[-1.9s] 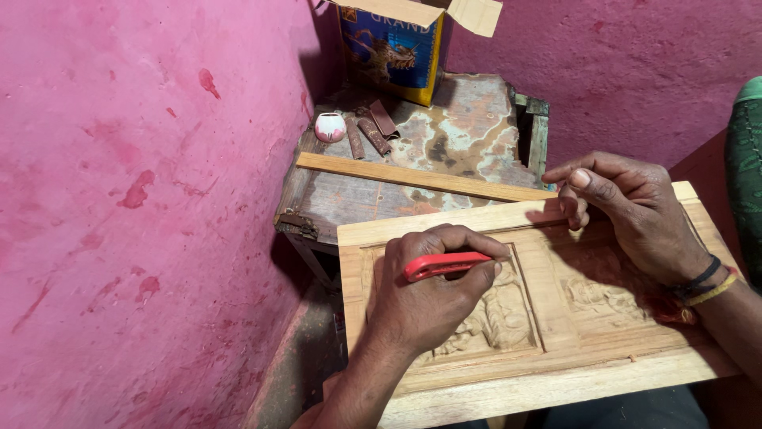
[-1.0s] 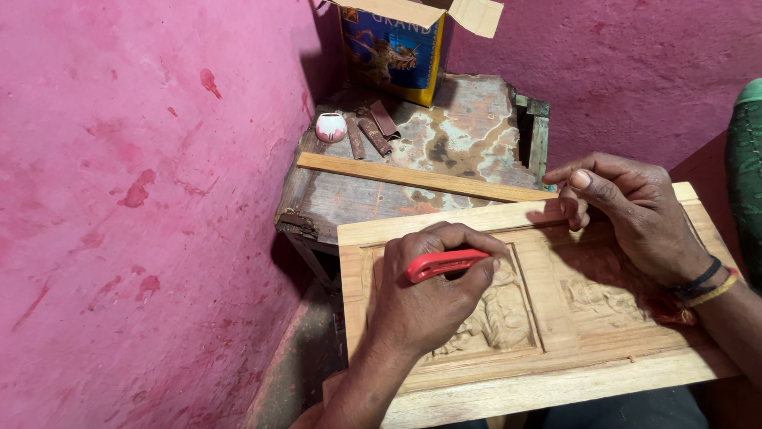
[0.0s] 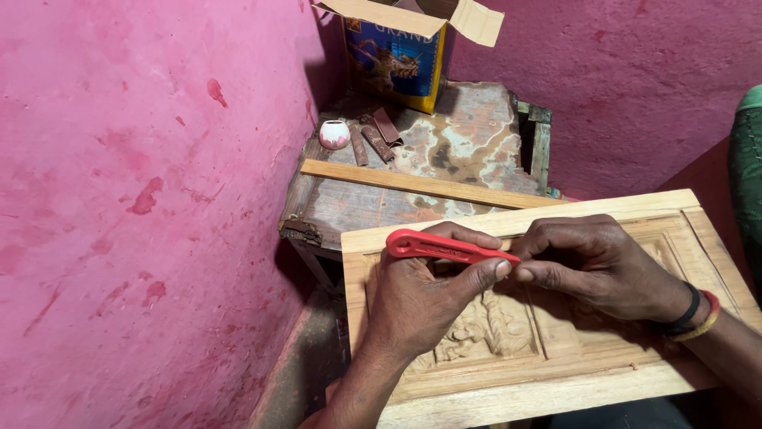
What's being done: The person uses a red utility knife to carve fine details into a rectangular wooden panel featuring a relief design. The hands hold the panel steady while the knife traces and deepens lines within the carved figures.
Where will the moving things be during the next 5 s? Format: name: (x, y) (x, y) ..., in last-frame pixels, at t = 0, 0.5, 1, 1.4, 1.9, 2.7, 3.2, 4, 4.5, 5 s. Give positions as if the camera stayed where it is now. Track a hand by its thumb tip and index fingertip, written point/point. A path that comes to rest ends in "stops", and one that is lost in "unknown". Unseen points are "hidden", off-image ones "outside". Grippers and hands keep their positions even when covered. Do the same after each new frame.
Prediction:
red utility knife: (452, 249) (508, 221) (496, 222) (497, 241) (614, 188) (589, 226) (593, 226) (594, 228) (593, 227) (608, 214)
left hand: (504, 266)/(492, 253) (482, 244)/(479, 225) (473, 237)/(468, 221) (475, 238)/(474, 222) (446, 217)/(451, 202) (440, 215)/(445, 200) (443, 215)/(447, 201) (442, 217)/(447, 203) (442, 216)/(447, 201) (394, 204)/(396, 193)
right hand: (529, 273)/(516, 271) (591, 181)/(577, 181) (575, 194)/(563, 187) (529, 259)/(522, 232) (573, 200)/(557, 194) (547, 252)/(529, 233) (548, 250)/(532, 234) (549, 253)/(534, 238) (551, 252)/(537, 236) (566, 225)/(548, 225)

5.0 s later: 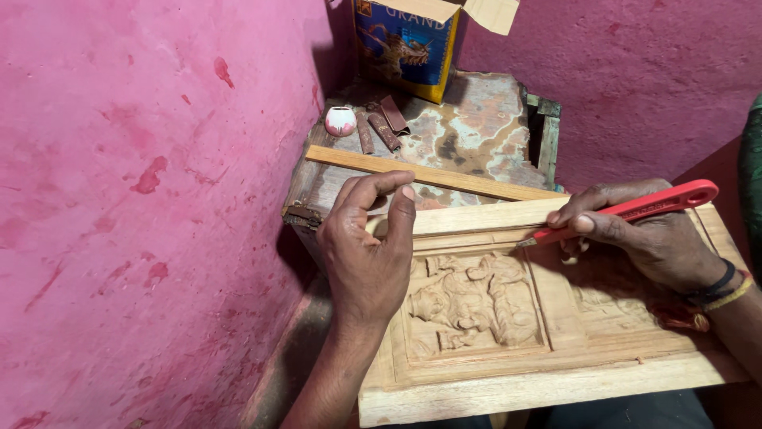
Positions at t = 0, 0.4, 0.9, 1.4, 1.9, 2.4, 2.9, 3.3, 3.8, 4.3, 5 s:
red utility knife: (620, 212) (612, 224) (585, 241) (578, 256) (577, 246) (496, 152) (384, 255) (372, 290) (394, 290) (420, 294) (417, 288)
left hand: (408, 191)/(409, 181) (409, 193)/(410, 186) (412, 194)/(414, 184) (415, 196)/(415, 186) (511, 277)/(497, 240) (480, 225)/(484, 213) (448, 231)/(449, 225) (446, 292)/(444, 272) (442, 276)/(447, 255) (464, 294)/(466, 273) (459, 292)/(463, 272)
right hand: (577, 222)/(559, 221) (567, 238)/(552, 224) (548, 261)/(531, 248) (533, 275)/(520, 261) (543, 263)/(534, 240) (584, 222)/(549, 191) (564, 204)/(532, 193) (566, 199)/(535, 196) (559, 210)/(529, 203) (548, 213)/(523, 216) (555, 211)/(529, 216)

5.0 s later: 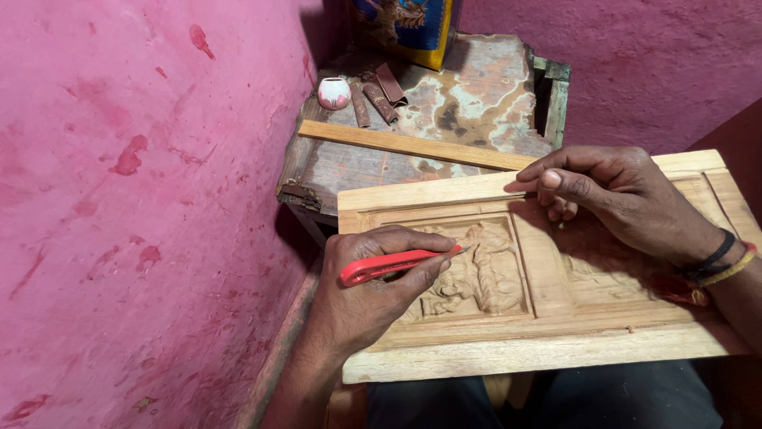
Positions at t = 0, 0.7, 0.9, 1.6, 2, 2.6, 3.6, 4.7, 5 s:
red utility knife: (400, 262) (401, 264) (400, 266) (400, 263) (398, 267) (398, 268) (396, 265) (381, 226) (381, 246)
left hand: (442, 265)/(447, 244) (444, 268)/(450, 249) (444, 270)/(450, 251) (445, 271)/(451, 253) (445, 272)/(452, 254) (444, 273)/(451, 253) (443, 272)/(450, 252) (392, 236)/(392, 219) (388, 251)/(386, 229)

